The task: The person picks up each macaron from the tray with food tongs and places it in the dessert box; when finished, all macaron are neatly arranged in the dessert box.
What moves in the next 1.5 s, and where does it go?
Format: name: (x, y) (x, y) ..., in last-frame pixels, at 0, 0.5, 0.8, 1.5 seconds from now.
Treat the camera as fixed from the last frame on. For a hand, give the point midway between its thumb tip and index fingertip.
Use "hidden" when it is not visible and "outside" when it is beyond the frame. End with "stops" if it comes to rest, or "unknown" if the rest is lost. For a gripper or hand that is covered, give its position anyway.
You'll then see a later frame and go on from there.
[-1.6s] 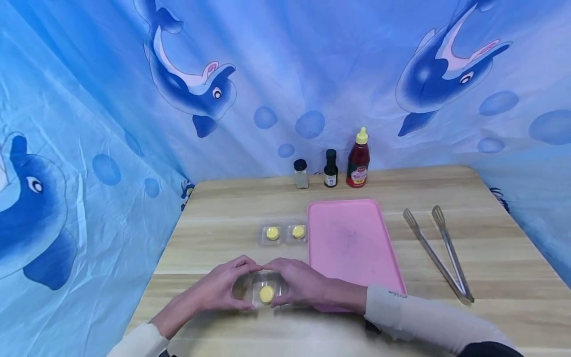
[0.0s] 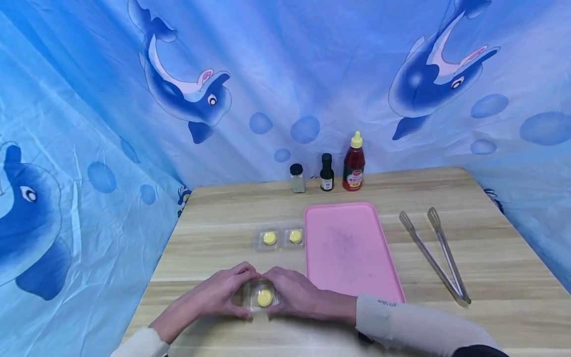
left hand: (252, 301) (254, 295) (262, 296) (263, 297)
right hand: (258, 300) (272, 295) (277, 295) (278, 295)

